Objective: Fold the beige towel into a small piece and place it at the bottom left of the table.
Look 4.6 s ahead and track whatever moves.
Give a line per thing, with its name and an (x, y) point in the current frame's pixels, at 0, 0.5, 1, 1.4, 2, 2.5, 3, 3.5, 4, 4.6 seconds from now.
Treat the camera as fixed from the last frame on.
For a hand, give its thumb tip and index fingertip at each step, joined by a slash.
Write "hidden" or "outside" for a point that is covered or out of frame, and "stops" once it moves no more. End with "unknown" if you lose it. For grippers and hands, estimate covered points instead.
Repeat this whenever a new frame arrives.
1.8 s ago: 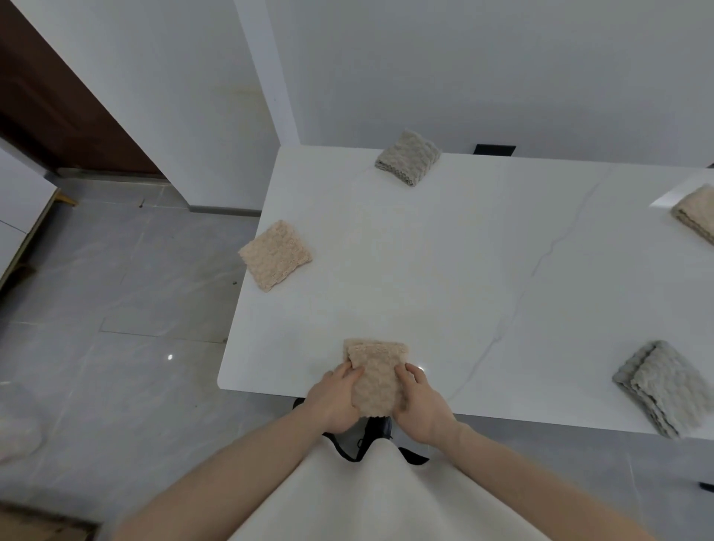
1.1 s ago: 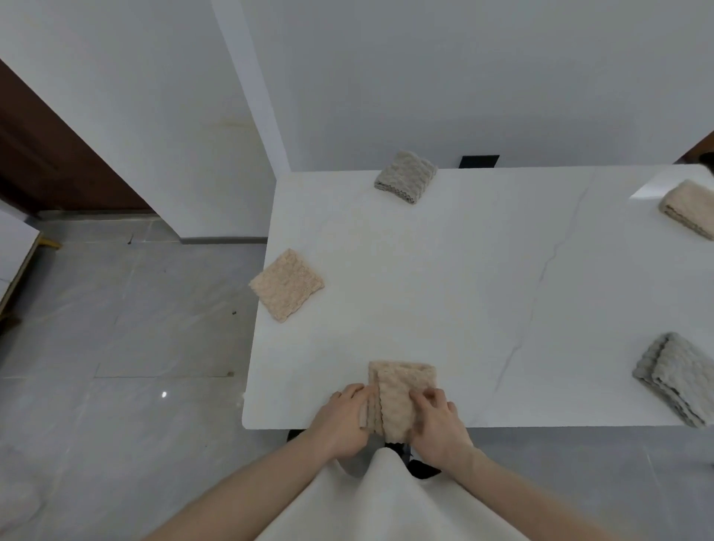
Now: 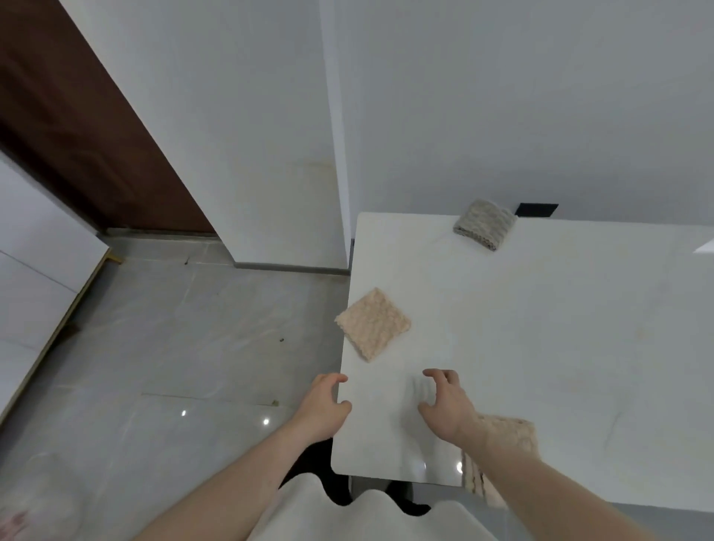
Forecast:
folded beige towel: (373, 323) (373, 323) (370, 324) (374, 303) (369, 309) (373, 309) (377, 308) (377, 309) (378, 311) (384, 315)
left hand: (344, 403)/(344, 378) (346, 356)/(352, 340) (347, 343)/(352, 327) (347, 293)/(361, 286) (353, 295)/(347, 289) (347, 312)/(343, 308) (346, 309)/(353, 303) (340, 315)/(361, 303) (341, 314)/(362, 307) (292, 319)/(314, 298)
right hand: (424, 404)/(426, 375) (402, 344)/(406, 321) (383, 328)/(385, 314) (376, 322)/(384, 310) (377, 326)/(378, 310) (380, 332)/(381, 311) (389, 330)/(388, 303) (372, 342)/(379, 311) (365, 342)/(377, 318) (349, 343)/(362, 312)

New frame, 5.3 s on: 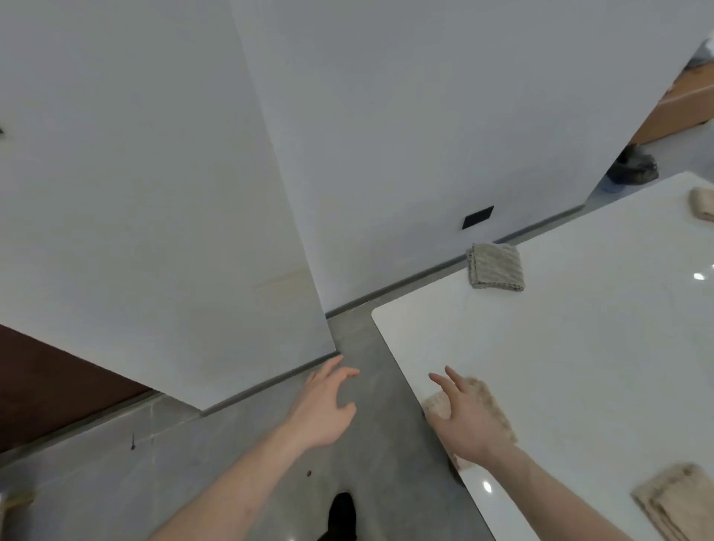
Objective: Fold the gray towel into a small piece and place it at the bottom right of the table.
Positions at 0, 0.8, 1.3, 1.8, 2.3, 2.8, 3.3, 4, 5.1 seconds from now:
left hand: (347, 404)/(357, 371) (400, 314)/(412, 295) (429, 273)/(441, 265) (459, 269)/(475, 259) (473, 267)/(481, 263) (474, 258)/(482, 250) (476, 265)/(484, 254) (466, 271)/(495, 259) (394, 386)/(416, 369)
right hand: (429, 412)/(431, 374) (459, 323)/(466, 300) (472, 292)/(486, 280) (495, 281)/(510, 267) (499, 280)/(504, 272) (506, 277)/(509, 262) (503, 288)/(507, 276) (496, 286)/(507, 269) (450, 430)/(461, 408)

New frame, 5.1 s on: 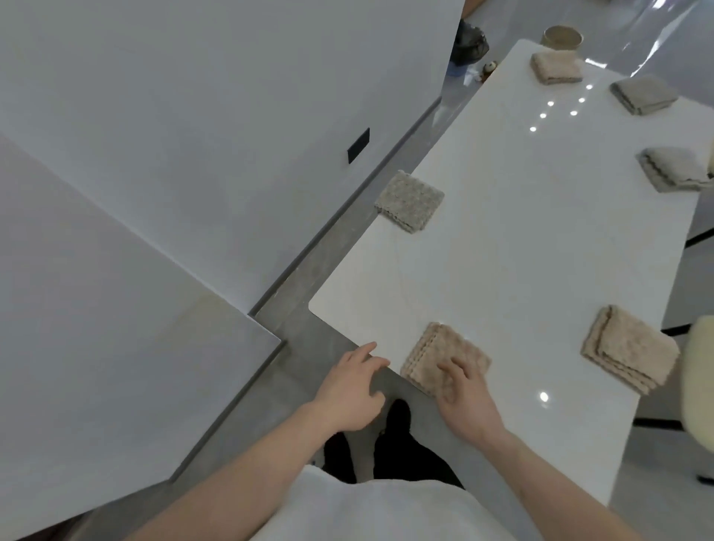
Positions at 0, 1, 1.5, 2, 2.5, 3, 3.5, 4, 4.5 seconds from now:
left hand: (377, 391)/(388, 357) (575, 507)/(560, 459) (647, 464)/(621, 426) outside/(699, 377) (705, 376)/(663, 353) (697, 283)/(663, 274) (698, 254)/(666, 246) outside/(690, 197) outside/(696, 168)
right hand: (442, 395)/(441, 367) (623, 460)/(600, 421) (693, 403)/(666, 374) outside/(676, 339) outside/(690, 315) outside/(685, 240) outside/(700, 206) outside/(711, 174) outside/(709, 154)

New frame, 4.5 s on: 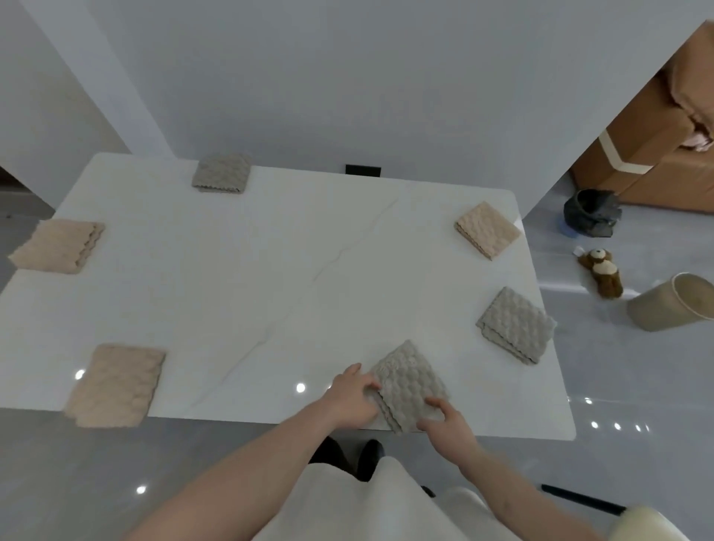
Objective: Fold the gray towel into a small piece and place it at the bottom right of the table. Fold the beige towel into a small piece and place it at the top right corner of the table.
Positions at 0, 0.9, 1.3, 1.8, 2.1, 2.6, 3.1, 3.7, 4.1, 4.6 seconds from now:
left hand: (372, 403)/(384, 383) (380, 422)/(387, 398) (385, 424)/(386, 396) (380, 430)/(392, 392) (380, 433)/(385, 395) (389, 434)/(394, 392) (421, 392)/(416, 374) (516, 384)/(505, 360) (526, 370)/(515, 349) (540, 340)/(529, 329)
right hand: (422, 421)/(424, 399) (427, 425)/(425, 388) (433, 422)/(428, 382) (428, 431)/(414, 387) (426, 430)/(413, 385) (421, 429)/(413, 393) (468, 397)/(456, 369) (560, 362)/(544, 341) (581, 371)/(567, 348) (586, 341)/(568, 321)

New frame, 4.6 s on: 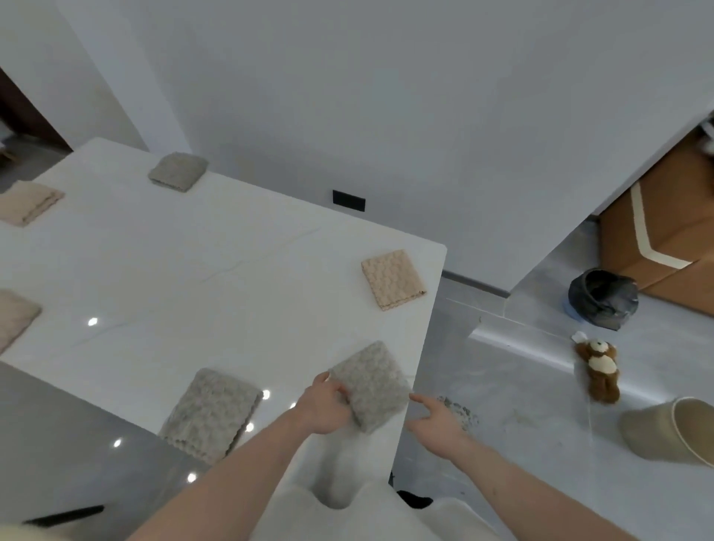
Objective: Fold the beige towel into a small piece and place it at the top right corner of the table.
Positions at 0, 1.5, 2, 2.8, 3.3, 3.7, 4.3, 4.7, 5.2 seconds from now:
folded gray towel: (370, 386) (378, 384) (379, 386) (379, 387) (380, 387) (385, 395) stops
left hand: (350, 404)/(354, 390) (369, 403)/(370, 388) (369, 414)/(364, 386) (352, 421)/(361, 403) (343, 405)/(352, 381) (375, 354)/(375, 333) (409, 311)/(395, 295) (411, 309)/(397, 300) (397, 294)/(390, 287)
right hand: (410, 423)/(412, 396) (419, 408)/(406, 376) (421, 400)/(405, 362) (398, 401)/(394, 386) (410, 403)/(400, 377) (430, 349)/(419, 328) (436, 287)/(423, 269) (429, 286)/(415, 273) (432, 283)/(416, 270)

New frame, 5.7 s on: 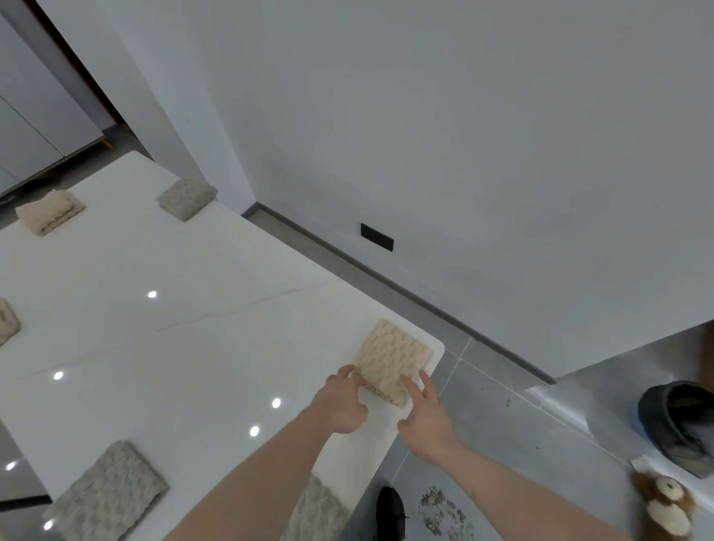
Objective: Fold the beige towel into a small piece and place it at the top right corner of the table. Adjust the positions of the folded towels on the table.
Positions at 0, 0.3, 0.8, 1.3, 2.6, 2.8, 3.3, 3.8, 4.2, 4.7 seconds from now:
folded gray towel: (108, 495) (108, 495) (108, 495) (108, 495) (108, 495) (108, 495) (108, 495) (114, 492) (124, 488) (130, 485)
folded gray towel: (317, 513) (317, 513) (317, 513) (317, 513) (292, 528) (284, 540) outside outside outside (269, 540)
left hand: (359, 406)/(367, 378) (347, 417)/(362, 380) (357, 396)/(364, 363) (360, 399)/(364, 363) outside outside outside outside/(116, 531) outside/(116, 518) outside/(126, 510)
right hand: (405, 421)/(400, 374) (401, 413)/(394, 375) (402, 413)/(392, 365) (405, 416)/(391, 368) outside outside outside outside outside outside/(271, 528)

